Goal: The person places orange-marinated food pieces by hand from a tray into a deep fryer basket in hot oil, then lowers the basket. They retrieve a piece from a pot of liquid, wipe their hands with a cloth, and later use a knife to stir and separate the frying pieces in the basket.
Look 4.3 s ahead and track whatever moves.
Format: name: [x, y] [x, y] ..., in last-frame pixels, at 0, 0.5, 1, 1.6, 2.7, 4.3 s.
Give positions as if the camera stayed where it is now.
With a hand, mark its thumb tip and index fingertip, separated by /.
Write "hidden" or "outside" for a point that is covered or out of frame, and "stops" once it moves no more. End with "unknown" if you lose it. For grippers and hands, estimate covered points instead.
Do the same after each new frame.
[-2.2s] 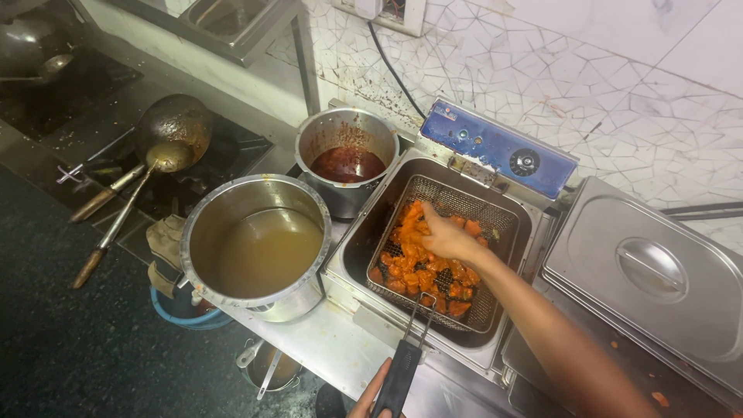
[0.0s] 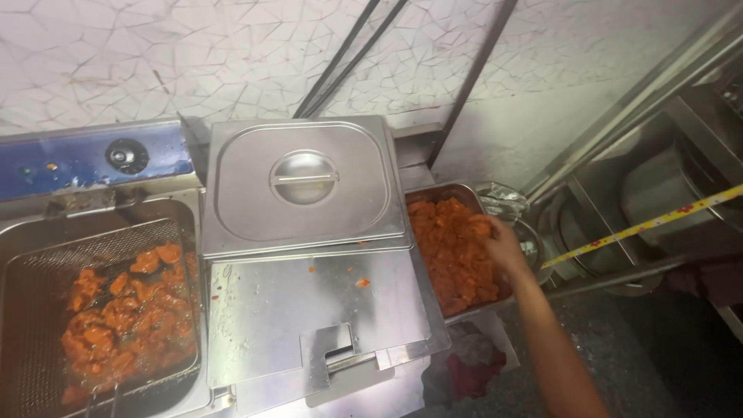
handful of orange marinated pieces: [478, 228] [448, 217] [473, 197] [10, 279] [11, 301] hidden
right hand: [474, 238]/[472, 220] [449, 224]/[447, 209] [462, 191]/[462, 196] [38, 278]/outside [34, 283]/outside [333, 365]/[323, 360]

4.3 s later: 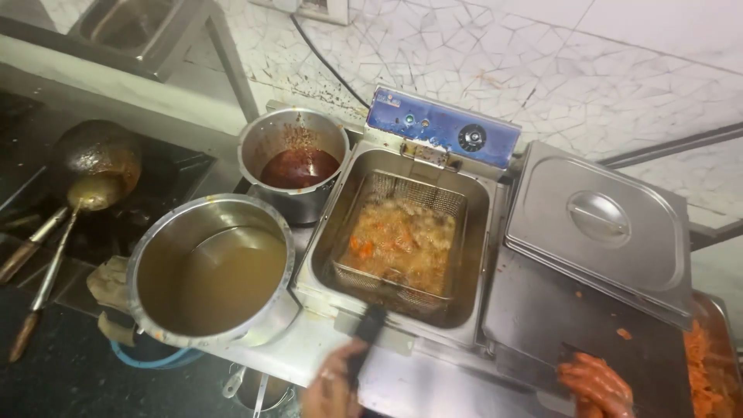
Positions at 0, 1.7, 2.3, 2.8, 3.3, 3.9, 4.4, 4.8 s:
olive-brown cloth: [111, 290] [111, 290] [111, 290] [111, 290] [111, 288] outside outside outside
right hand: [575, 383]/[564, 373] [235, 275]/[229, 270] [240, 266]/[254, 265] [196, 243]/[201, 262] [170, 242]/[182, 246] [112, 366]/[104, 359] outside outside

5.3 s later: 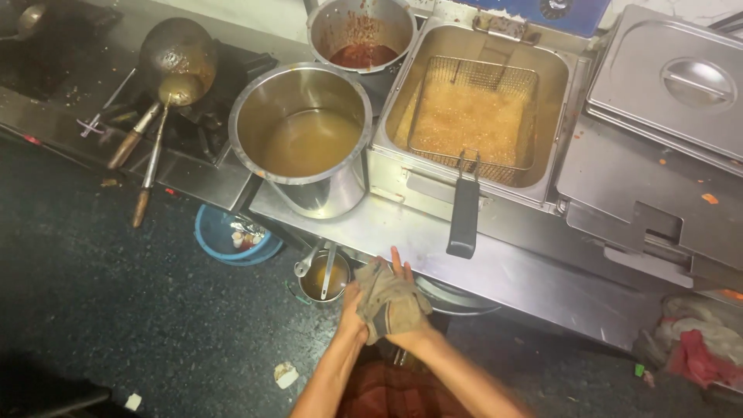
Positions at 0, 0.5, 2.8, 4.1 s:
olive-brown cloth: [390, 301] [409, 283] [365, 221] [365, 221]
left hand: [380, 273]/[384, 263] [400, 256]/[385, 277] [446, 217]/[446, 213] [446, 214]/[445, 210]
right hand: [369, 307]/[373, 264] [440, 260]/[411, 255] [443, 219]/[440, 212] [446, 205]/[441, 206]

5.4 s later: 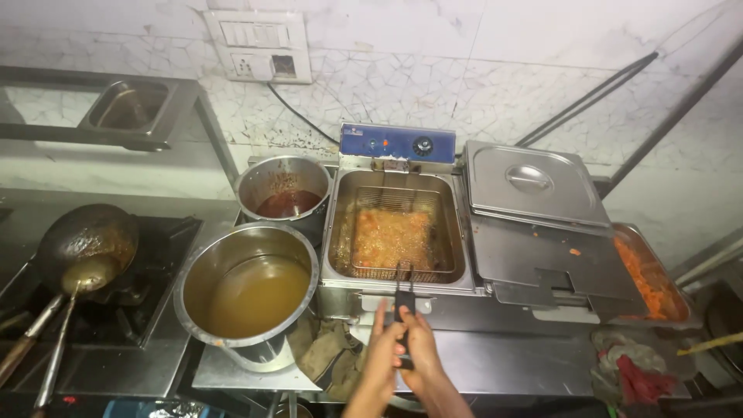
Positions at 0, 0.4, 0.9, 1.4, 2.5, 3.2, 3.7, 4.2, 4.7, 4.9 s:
right hand: [406, 308]/[401, 311] [402, 306]/[393, 308] [408, 308]/[403, 313] [404, 308]/[400, 316] [404, 309]/[401, 315] [410, 308]/[402, 313] [410, 313]/[402, 317] [413, 312]/[407, 320] stops

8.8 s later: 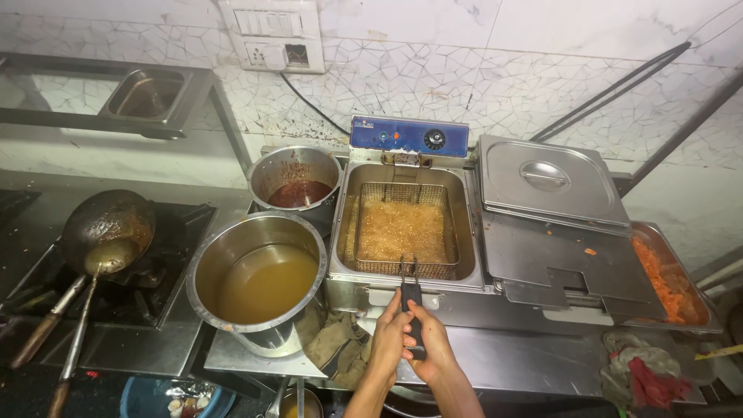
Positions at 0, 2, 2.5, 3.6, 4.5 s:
grey cloth with red stripe: [640, 352] outside [655, 415] outside [558, 392]
left hand: [408, 315]/[398, 293] outside outside outside [550, 382]/[560, 388]
right hand: [412, 303]/[408, 310] outside outside outside outside

